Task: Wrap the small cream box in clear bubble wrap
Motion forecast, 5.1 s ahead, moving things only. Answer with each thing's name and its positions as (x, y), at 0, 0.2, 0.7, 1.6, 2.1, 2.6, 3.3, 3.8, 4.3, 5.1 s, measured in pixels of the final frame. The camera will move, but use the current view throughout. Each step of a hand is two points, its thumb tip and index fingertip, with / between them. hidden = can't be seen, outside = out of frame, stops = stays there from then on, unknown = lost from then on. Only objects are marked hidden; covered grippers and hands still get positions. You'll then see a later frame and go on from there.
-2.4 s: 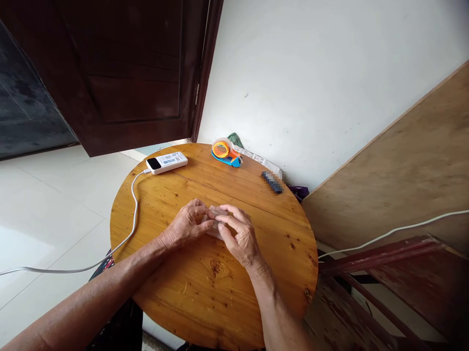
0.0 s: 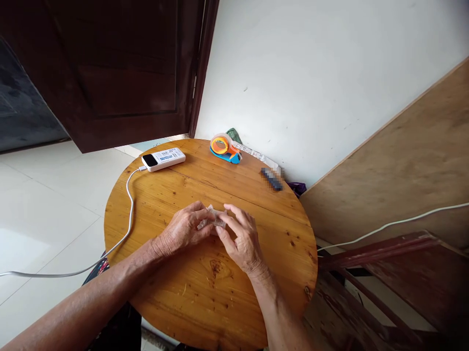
clear bubble wrap sheet: (212, 219) (213, 217) (217, 223) (216, 221) (217, 220) (215, 220) (215, 218) (221, 223) (215, 224) (216, 209)
left hand: (211, 223)/(215, 220) (211, 223)/(215, 220) (209, 220)/(213, 218) (204, 218)/(208, 214) (214, 226)/(208, 195) (217, 229)/(211, 199) (216, 228)/(212, 199) (218, 221)/(218, 216) (206, 219)/(215, 208) (187, 202)/(186, 208)
right hand: (221, 225)/(215, 214) (218, 224)/(212, 217) (230, 219)/(228, 220) (222, 218)/(218, 210) (229, 188)/(226, 192) (224, 208)/(219, 201) (223, 194)/(220, 200) (243, 184)/(236, 186) (219, 214)/(215, 219) (237, 213)/(244, 224)

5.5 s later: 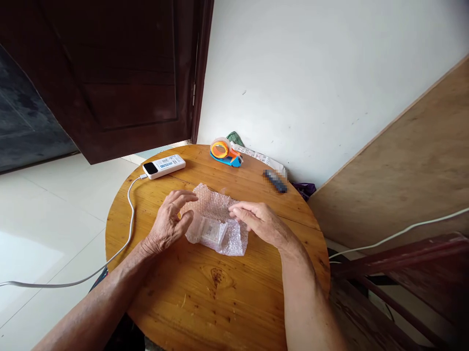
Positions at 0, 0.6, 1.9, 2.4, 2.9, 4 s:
clear bubble wrap sheet: (218, 220) (205, 240) (214, 240) (215, 237) (210, 238) (203, 241)
small cream box: (213, 232) (213, 232) (213, 232) (213, 232) (213, 232) (219, 223)
left hand: (191, 209)/(199, 199) (196, 235)/(197, 229) (221, 252)/(219, 220) (213, 250)/(204, 207) (213, 285)/(221, 252) (226, 305)/(232, 264)
right hand: (234, 210)/(230, 219) (208, 311)/(212, 304) (228, 222)/(222, 207) (227, 218)/(236, 204) (227, 217)/(236, 204) (216, 228)/(218, 213)

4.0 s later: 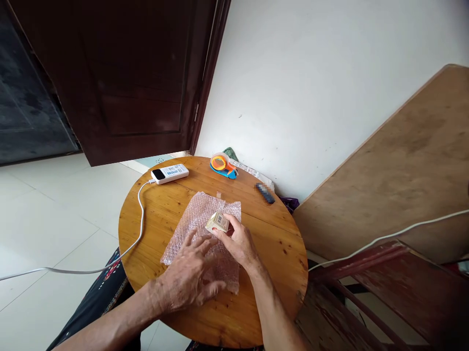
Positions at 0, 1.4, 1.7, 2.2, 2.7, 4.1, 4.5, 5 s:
clear bubble wrap sheet: (204, 239) (209, 222) (215, 219) (213, 218) (214, 220) (210, 214) (212, 216) (222, 212)
left hand: (224, 292)/(229, 259) (193, 246)/(196, 251) (203, 220)/(204, 224) (208, 222)/(204, 224) (210, 224)/(204, 225) (189, 225)/(178, 232) (188, 225)/(185, 221) (214, 228)/(214, 227)
right hand: (216, 228)/(217, 215) (234, 234)/(222, 220) (223, 238)/(223, 225) (227, 227)/(226, 232) (228, 231)/(229, 228) (217, 234)/(206, 232) (214, 234)/(207, 234) (215, 234)/(209, 217)

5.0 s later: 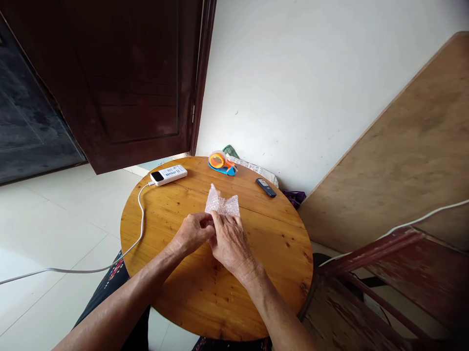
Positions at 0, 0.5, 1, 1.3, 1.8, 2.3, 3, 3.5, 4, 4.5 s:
clear bubble wrap sheet: (221, 210) (225, 221) (226, 222) (224, 220) (219, 214) (216, 214) (217, 217) (216, 214) stops
left hand: (213, 226)/(213, 225) (211, 231)/(214, 238) (213, 235)/(219, 231) (213, 236)/(220, 232) (215, 235)/(220, 232) (211, 236)/(217, 214) (210, 233)/(217, 218) (210, 234)/(222, 226) (210, 235)/(224, 221) (210, 233)/(219, 220)
right hand: (215, 232)/(208, 215) (241, 233)/(247, 223) (237, 229)/(248, 218) (232, 228)/(238, 215) (222, 218)/(225, 211) (220, 235)/(217, 212) (234, 221)/(234, 208) (225, 218)/(221, 206) (216, 207)/(220, 207) (218, 211)/(218, 208)

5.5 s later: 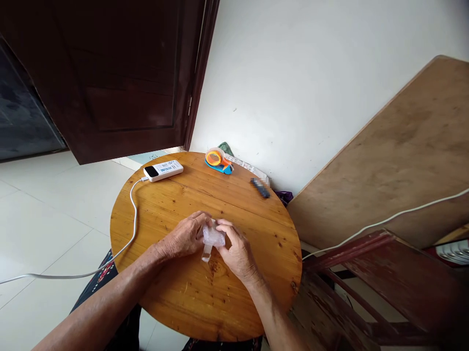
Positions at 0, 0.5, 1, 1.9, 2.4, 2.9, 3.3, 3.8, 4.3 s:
clear bubble wrap sheet: (213, 237) (213, 234) (212, 233) (213, 231) (213, 231) stops
left hand: (207, 238)/(212, 229) (213, 234)/(211, 215) (214, 236)/(211, 205) (213, 230)/(210, 203) (210, 219)/(208, 202) (210, 235)/(213, 220) (210, 233)/(212, 220) (208, 232)/(213, 225) (208, 232)/(212, 227)
right hand: (219, 240)/(214, 230) (219, 226)/(220, 237) (216, 219)/(212, 228) (216, 208)/(216, 217) (218, 210)/(216, 220) (219, 211)/(216, 215) (219, 223)/(214, 226) (223, 223)/(220, 228) (219, 228)/(214, 233)

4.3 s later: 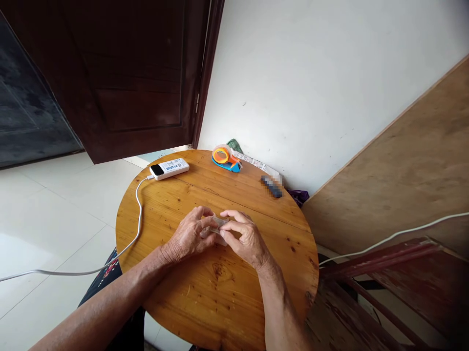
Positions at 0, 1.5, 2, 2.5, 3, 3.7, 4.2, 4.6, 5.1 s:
left hand: (213, 233)/(217, 228) (216, 235)/(218, 229) (204, 222)/(208, 220) (207, 226)/(210, 220) (217, 235)/(217, 210) (214, 222)/(214, 212) (209, 212)/(202, 198) (190, 210)/(191, 196) (207, 220)/(209, 208)
right hand: (224, 229)/(219, 235) (224, 225)/(222, 207) (232, 221)/(229, 214) (224, 224)/(221, 224) (236, 204)/(234, 206) (220, 210)/(229, 217) (246, 217)/(243, 224) stops

